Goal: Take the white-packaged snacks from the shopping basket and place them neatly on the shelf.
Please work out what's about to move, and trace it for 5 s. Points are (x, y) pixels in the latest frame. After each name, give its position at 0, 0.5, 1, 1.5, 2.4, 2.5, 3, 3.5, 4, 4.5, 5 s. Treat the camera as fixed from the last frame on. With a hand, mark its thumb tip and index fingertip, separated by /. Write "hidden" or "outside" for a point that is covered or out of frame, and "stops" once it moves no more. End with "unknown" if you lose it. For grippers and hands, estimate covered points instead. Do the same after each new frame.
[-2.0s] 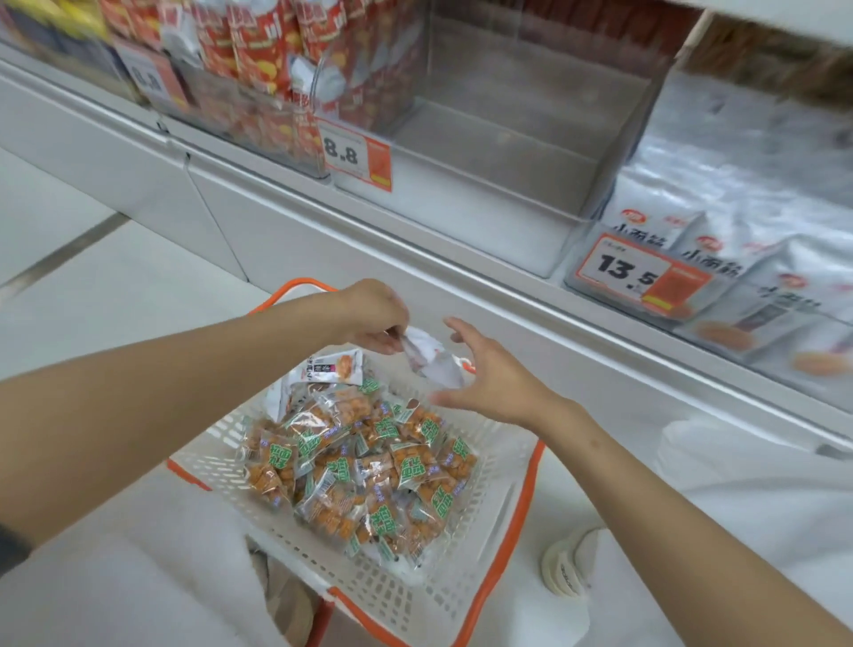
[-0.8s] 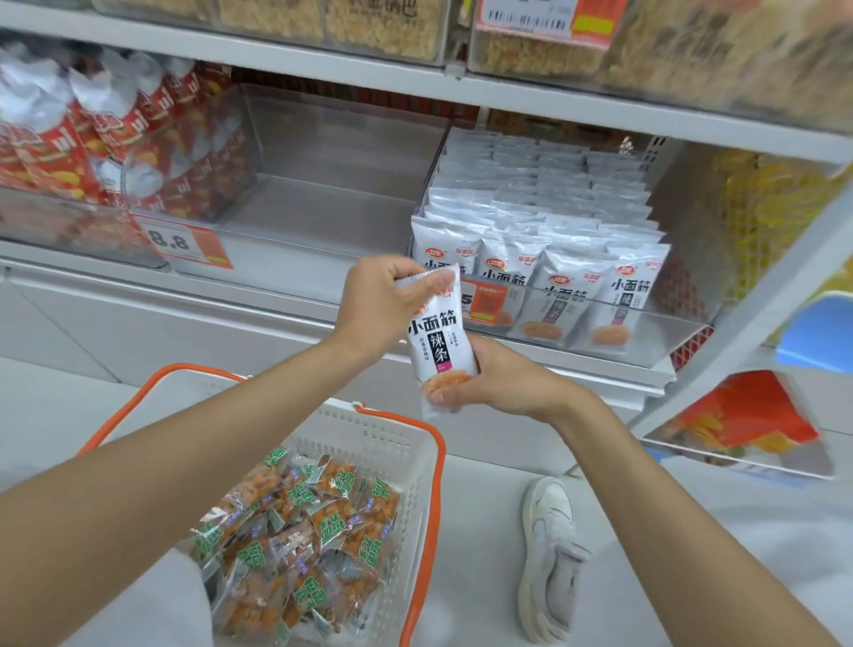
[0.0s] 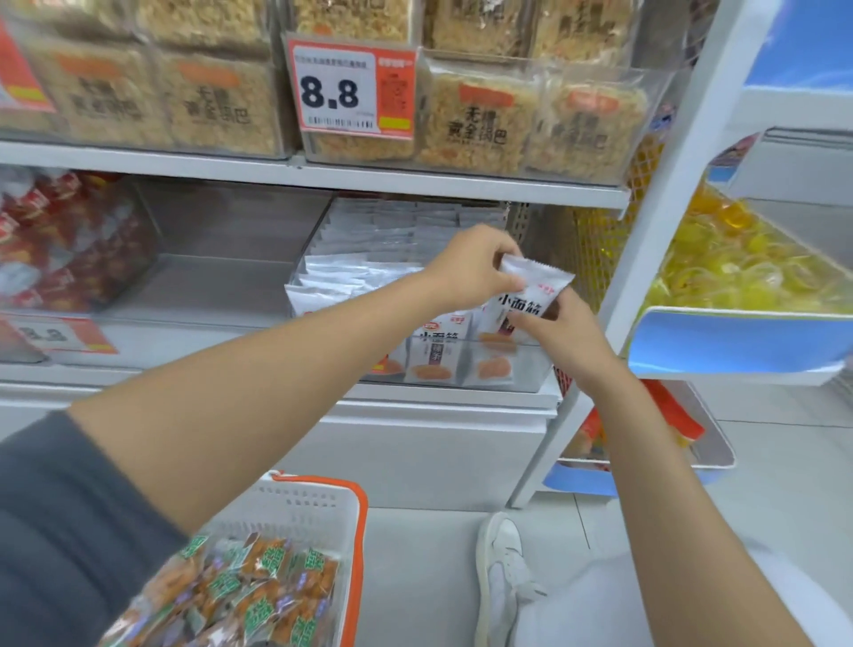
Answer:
white snack packet: (522, 302) (495, 337) (490, 337) (492, 339) (483, 354) stops
white snack packet: outside outside outside outside outside outside (47, 570) (117, 520) (177, 477) (183, 466) (224, 425)
left hand: (523, 288)/(511, 285) (496, 318)/(490, 288) (495, 322)/(501, 291) (487, 289)/(485, 281) (150, 495)/(148, 492) (138, 515)/(138, 513) (55, 617)/(91, 597) (82, 567)/(99, 562) (174, 457)/(177, 438) (199, 401)/(198, 438) (244, 367)/(210, 407)
right hand: (513, 315)/(518, 289) (502, 332)/(517, 299) (496, 329)/(514, 295) (505, 316)/(526, 277) (226, 496)/(218, 494) (214, 525)/(208, 518) (196, 562)/(195, 563) (195, 557)/(190, 555) (173, 504)/(189, 499) (184, 512)/(195, 490) (248, 487)/(234, 451)

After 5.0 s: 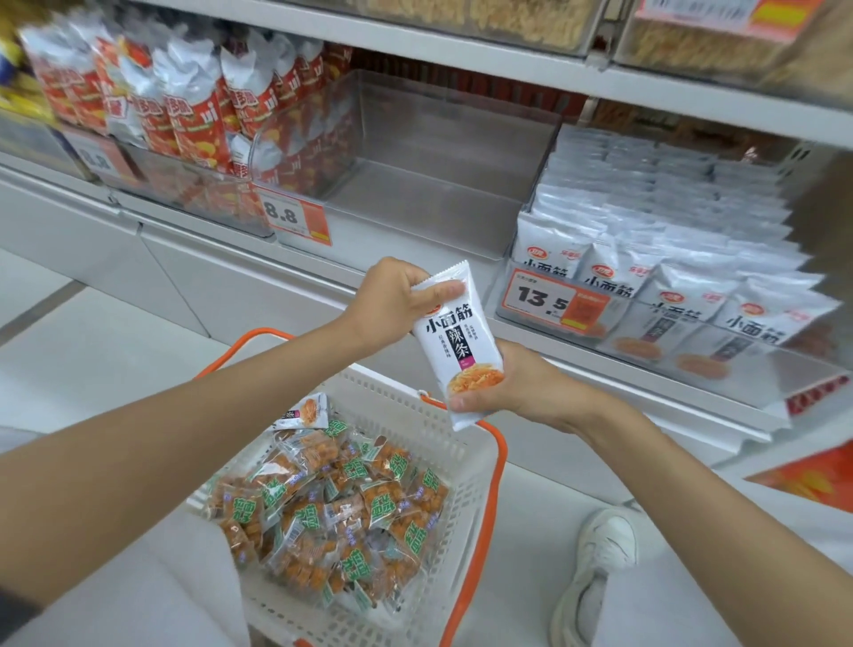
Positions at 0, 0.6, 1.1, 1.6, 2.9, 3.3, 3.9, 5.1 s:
white snack packet: (458, 344) (805, 278) outside (852, 323) (779, 341) (757, 339) (749, 340) (749, 340)
left hand: (461, 289)/(426, 320) (806, 248)/(729, 240) (850, 290)/(836, 275) outside/(808, 254) (787, 280)/(785, 250) (766, 278)/(764, 254) (485, 337)/(482, 332) (268, 435)/(285, 413)
right hand: (449, 407)/(439, 369) (742, 313)/(731, 307) (818, 314)/(818, 296) (808, 313)/(787, 328) outside/(783, 288) (801, 250)/(741, 290) (550, 319)/(543, 318) (372, 432)/(371, 444)

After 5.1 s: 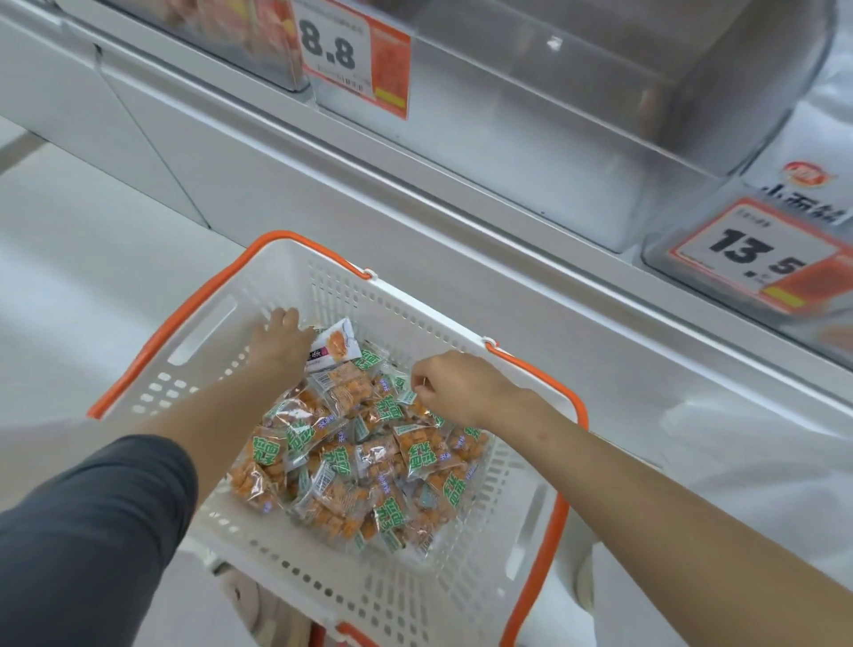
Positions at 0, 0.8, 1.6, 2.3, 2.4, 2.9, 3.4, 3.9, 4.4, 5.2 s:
white snack packet: (329, 347) (512, 370) (614, 322) (823, 332) outside outside outside outside outside outside
left hand: (288, 360)/(307, 334) (492, 368)/(505, 343) (611, 217)/(582, 270) (820, 275)/(800, 262) outside outside outside outside outside outside
right hand: (427, 384)/(422, 397) (521, 419)/(530, 376) (603, 349)/(600, 359) (764, 414)/(752, 366) outside outside outside outside outside outside

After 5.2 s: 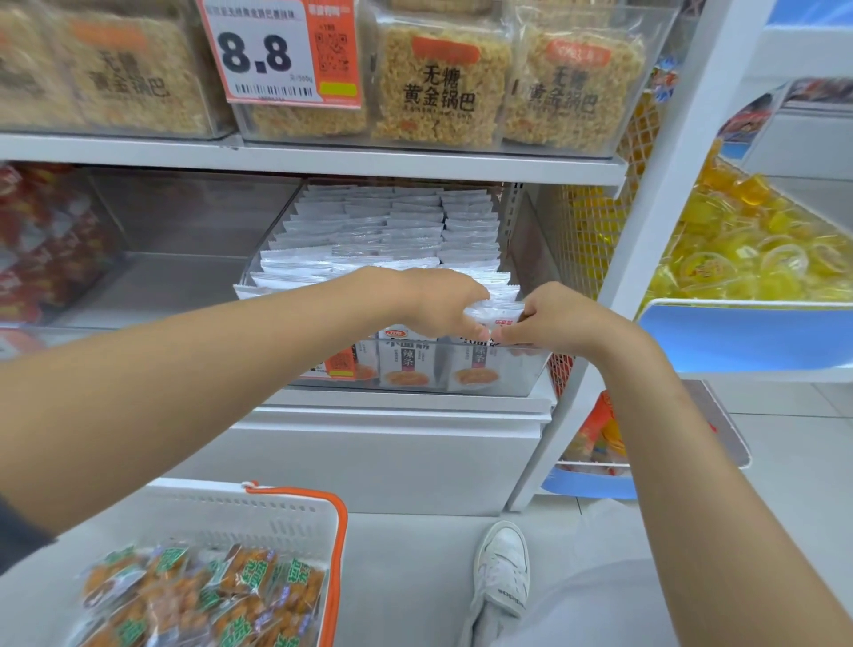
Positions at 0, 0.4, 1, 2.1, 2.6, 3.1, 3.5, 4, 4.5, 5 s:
white snack packet: (482, 347) (481, 342) (480, 342) (462, 339) (462, 339) (462, 339) (462, 339) (465, 334) (455, 337) (446, 342)
left hand: (490, 333)/(479, 307) (477, 323)/(443, 307) (479, 321)/(463, 252) (451, 233)/(448, 207) (446, 234)/(451, 210) (446, 229)/(452, 207) (422, 261)/(433, 244) (403, 293)/(395, 279) (402, 285)/(398, 289) (404, 295)/(403, 284)
right hand: (494, 334)/(531, 345) (511, 339)/(517, 337) (492, 253)/(458, 294) unknown

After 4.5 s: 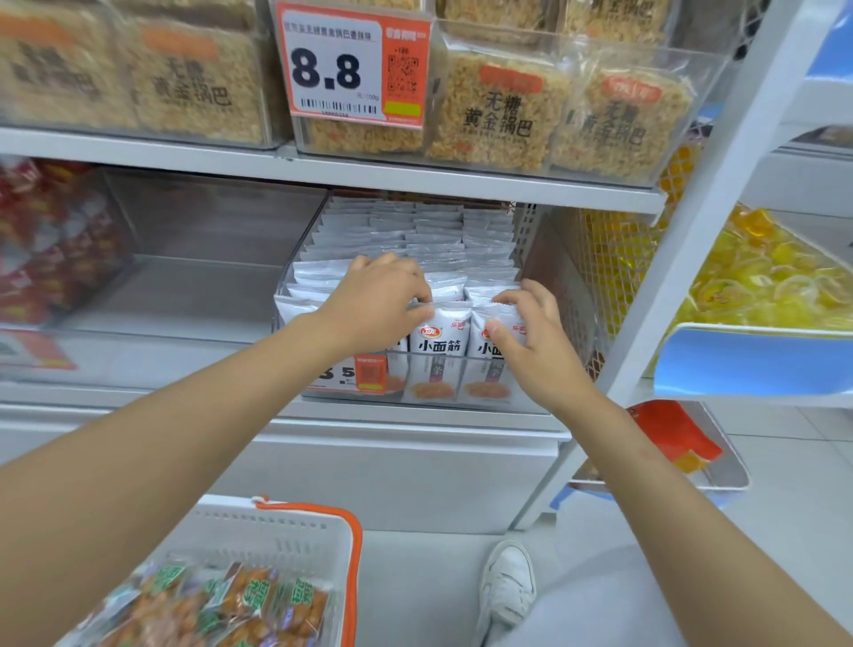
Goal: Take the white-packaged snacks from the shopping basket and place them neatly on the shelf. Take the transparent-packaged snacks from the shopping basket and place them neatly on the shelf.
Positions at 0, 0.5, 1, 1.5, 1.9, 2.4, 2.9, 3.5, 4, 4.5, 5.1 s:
clear snack packet with green label: hidden hidden hidden hidden hidden (65, 543) (51, 461) (22, 350) (108, 248) (163, 245) (162, 240)
left hand: (438, 301)/(430, 304) (441, 310)/(437, 300) (291, 357)/(278, 372) (85, 590)/(72, 623) (75, 612)/(71, 624) (59, 565)/(91, 539) (32, 449)/(55, 455) (3, 296)/(26, 301) (89, 227)/(88, 212) (137, 236)/(124, 214) (138, 250)/(142, 225)
right hand: (490, 323)/(490, 300) (480, 307)/(486, 281) (360, 360)/(348, 357) (189, 576)/(192, 570) outside/(178, 616) (85, 547)/(87, 541) (67, 438)/(89, 459) (62, 348)/(61, 363) (122, 250)/(135, 250) (176, 258)/(180, 259) (179, 254)/(185, 256)

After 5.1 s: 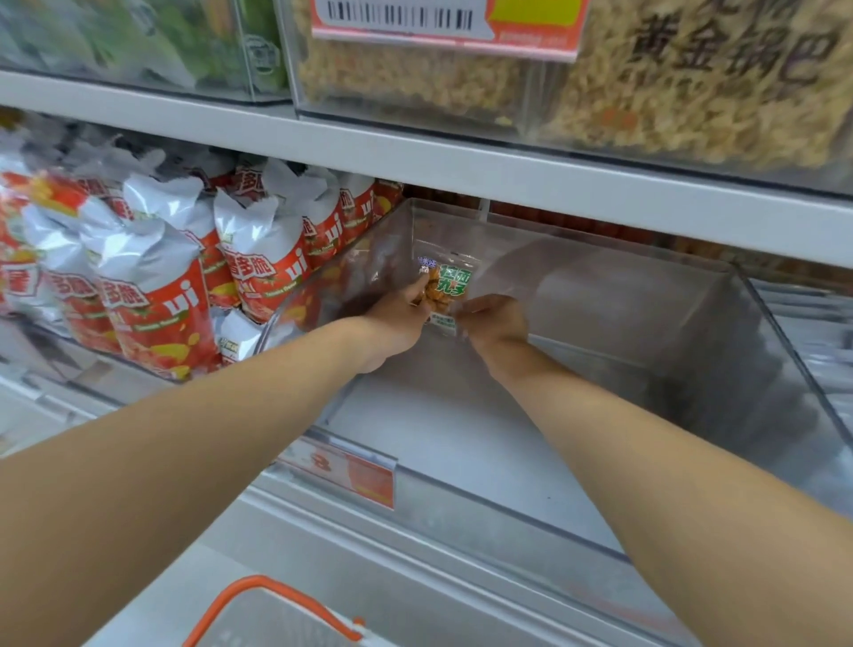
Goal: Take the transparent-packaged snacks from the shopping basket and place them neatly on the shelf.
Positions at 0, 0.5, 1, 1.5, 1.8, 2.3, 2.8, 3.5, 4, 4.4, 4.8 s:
clear snack packet with green label: outside outside outside outside outside outside outside outside outside (449, 463) (462, 304)
left hand: (424, 300)/(427, 267) (425, 309)/(427, 268) (419, 349)/(414, 356) outside outside outside outside outside outside (378, 520)/(382, 490) (398, 310)/(415, 298)
right hand: (450, 304)/(453, 308) (454, 323)/(461, 311) (480, 352)/(472, 340) outside outside outside outside (430, 625)/outside (468, 553)/outside (444, 551)/(461, 520) (455, 314)/(476, 314)

